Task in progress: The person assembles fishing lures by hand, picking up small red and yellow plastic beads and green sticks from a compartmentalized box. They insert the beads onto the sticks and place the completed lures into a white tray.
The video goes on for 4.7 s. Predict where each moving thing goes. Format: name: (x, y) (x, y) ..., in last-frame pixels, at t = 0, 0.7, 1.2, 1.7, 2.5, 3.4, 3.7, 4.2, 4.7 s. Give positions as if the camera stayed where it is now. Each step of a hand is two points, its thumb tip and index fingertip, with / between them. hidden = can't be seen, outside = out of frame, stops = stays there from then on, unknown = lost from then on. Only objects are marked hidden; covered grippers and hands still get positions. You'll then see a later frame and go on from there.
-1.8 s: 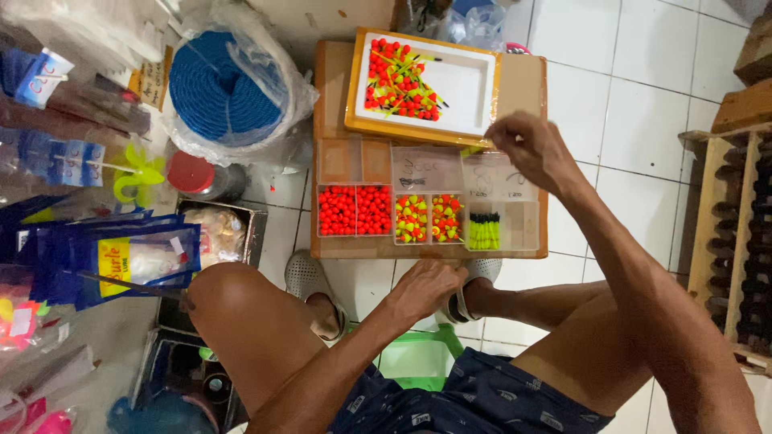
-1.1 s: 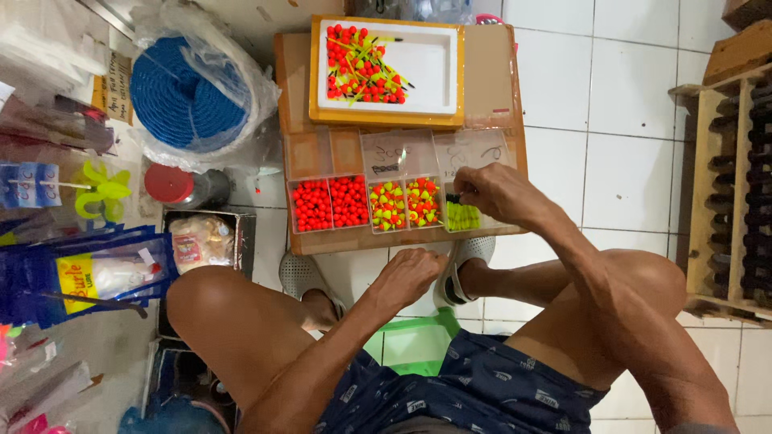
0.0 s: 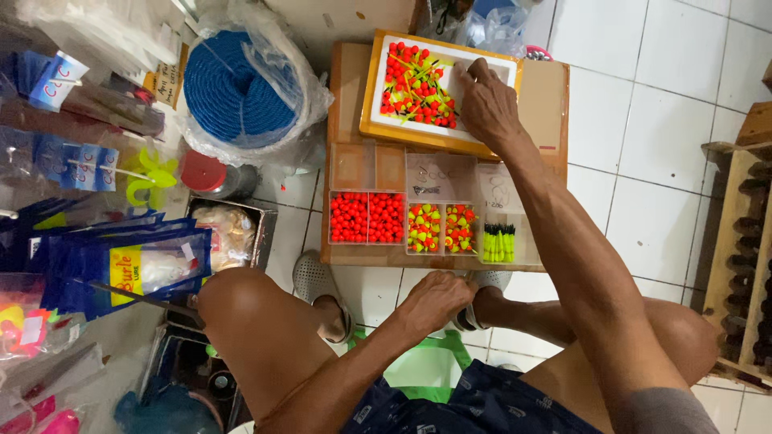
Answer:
small bunch of yellow-green stick floats: hidden (452, 68) (449, 65) (447, 64) (447, 66) (456, 95) (454, 104) (464, 94) (490, 85)
right hand: (469, 91)/(460, 64) (470, 84)/(468, 77) (465, 83)/(462, 75) (462, 72)/(463, 73) (460, 71)/(460, 67) (470, 111)/(473, 111) (465, 110)/(468, 109) (486, 103)/(484, 108) (506, 98)/(503, 100)

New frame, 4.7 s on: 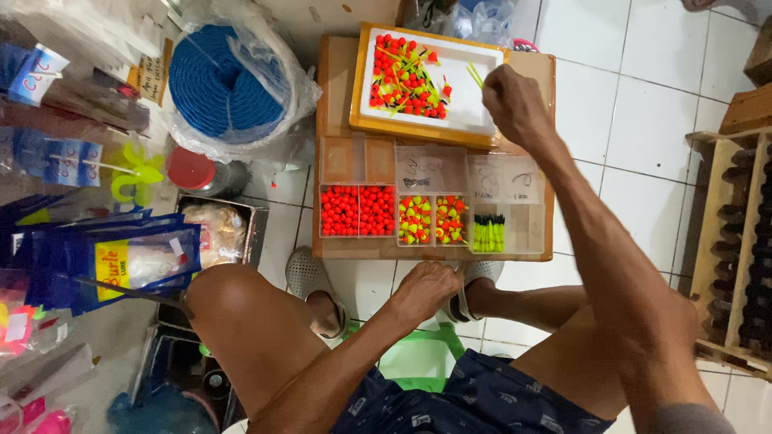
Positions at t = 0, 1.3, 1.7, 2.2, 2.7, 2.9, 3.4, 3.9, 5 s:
small bunch of yellow-green stick floats: (476, 77) (483, 223) (481, 230) hidden hidden hidden hidden hidden hidden
left hand: (437, 284)/(451, 284) (465, 244)/(472, 245) (465, 257)/(472, 261) (473, 255)/(476, 262) (476, 256)/(474, 267) (478, 255)/(474, 266) (471, 257)/(477, 259) (469, 256)/(475, 265) (479, 266)/(482, 268)
right hand: (493, 90)/(490, 92) (492, 221)/(488, 210) (487, 222)/(489, 216) (489, 222)/(495, 214) (496, 220)/(489, 218) (502, 221)/(493, 215) (500, 222)/(484, 216) (492, 226)/(479, 221) (491, 178)/(493, 181)

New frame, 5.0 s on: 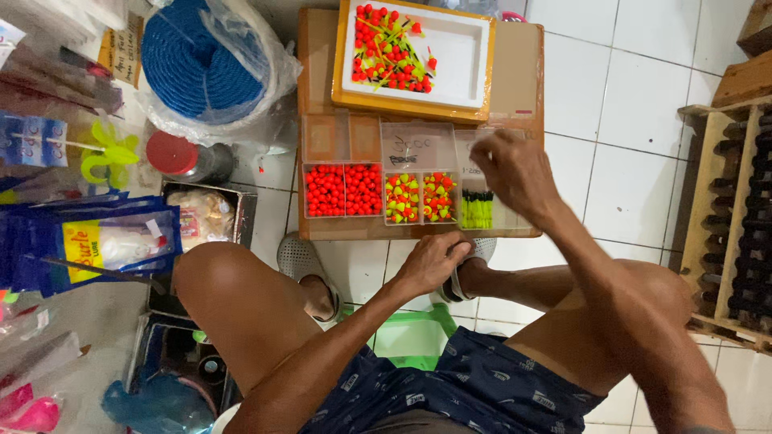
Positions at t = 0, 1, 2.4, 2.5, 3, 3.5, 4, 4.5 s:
left hand: (466, 243)/(469, 245) (461, 249)/(468, 250) (471, 250)/(474, 248) (470, 252)/(475, 252) (463, 254)/(470, 251) (463, 256)/(470, 256) (463, 257)/(471, 253) (464, 258)/(468, 262)
right hand: (475, 152)/(478, 155) (440, 61)/(445, 59) (447, 171)/(437, 166) (450, 127)/(443, 128) (425, 64)/(433, 61) (424, 65)/(433, 61) (427, 62)/(432, 59) (442, 64)/(438, 56)

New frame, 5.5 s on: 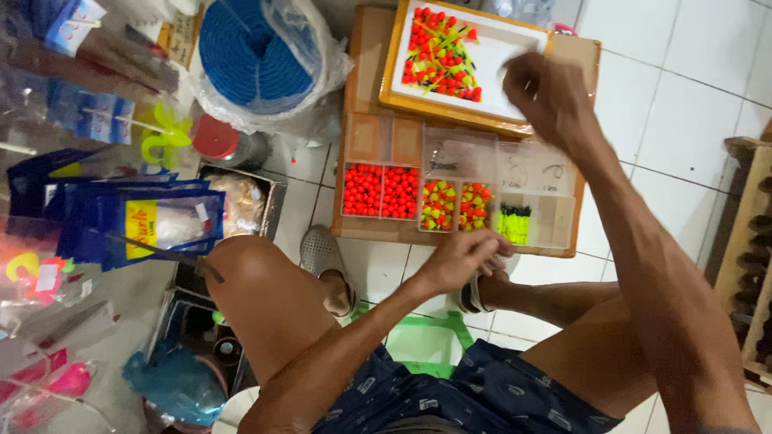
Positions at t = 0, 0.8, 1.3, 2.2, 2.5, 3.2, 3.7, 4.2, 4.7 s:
few yellow-green stick floats with black tips: hidden hidden (501, 231) (511, 215) (511, 218) (503, 211) (521, 213) hidden hidden
left hand: (497, 240)/(511, 250) (458, 204)/(465, 197) (475, 214)/(480, 185) (483, 224)/(488, 214) (483, 223)/(488, 214) (483, 226)/(485, 203) (487, 227)/(492, 208) (486, 229)/(492, 219) (490, 232)/(498, 222)
right hand: (515, 85)/(506, 86) (487, 238)/(474, 234) (492, 212)/(490, 204) (527, 223)/(527, 223) (524, 216)/(516, 210) (520, 211)/(510, 206) (528, 210)/(525, 206) (517, 220)/(522, 223) (507, 136)/(508, 131)

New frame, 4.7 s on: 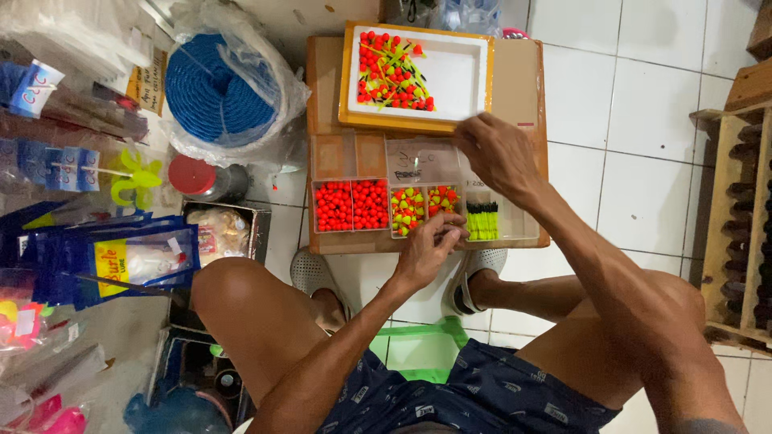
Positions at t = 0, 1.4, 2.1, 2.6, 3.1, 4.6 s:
red and yellow teardrop float: hidden hidden hidden (460, 84) (439, 153) (464, 175)
left hand: (457, 232)/(465, 221) (460, 238)/(469, 229) (460, 238)/(467, 230) (456, 231)/(465, 223) (409, 182)/(421, 166) (399, 182)/(407, 174)
right hand: (459, 140)/(459, 135) (451, 80)/(443, 69) (458, 80)/(449, 80) (463, 69)/(459, 67) (438, 136)/(437, 131) (466, 183)/(462, 167)

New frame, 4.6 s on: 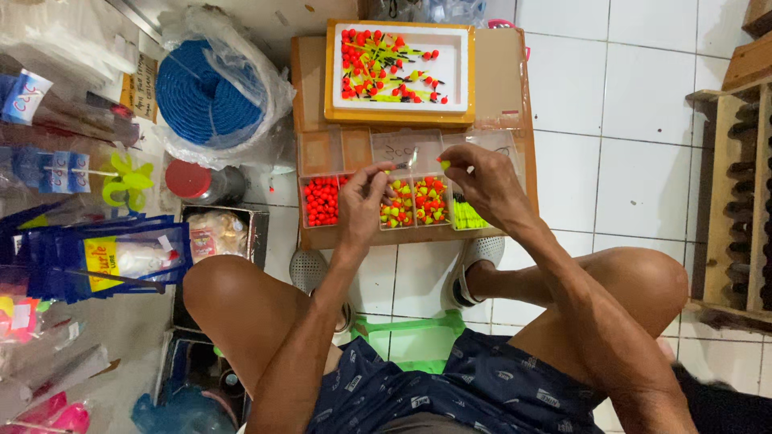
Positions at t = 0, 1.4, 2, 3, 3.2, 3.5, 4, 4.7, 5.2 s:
left hand: (382, 175)/(390, 166) (389, 189)/(394, 178) (387, 225)/(418, 207) (393, 217)/(409, 211) (392, 220)/(408, 212) (393, 221)/(408, 214) (390, 220)/(409, 212) (385, 185)/(400, 170) (379, 183)/(393, 173)
right hand: (448, 172)/(442, 156) (453, 175)/(449, 173) (450, 171)/(448, 169) (453, 79)/(444, 72) (438, 66)/(426, 54) (427, 62)/(427, 62) (419, 79)/(411, 70) (395, 189)/(383, 176) (397, 183)/(384, 175)

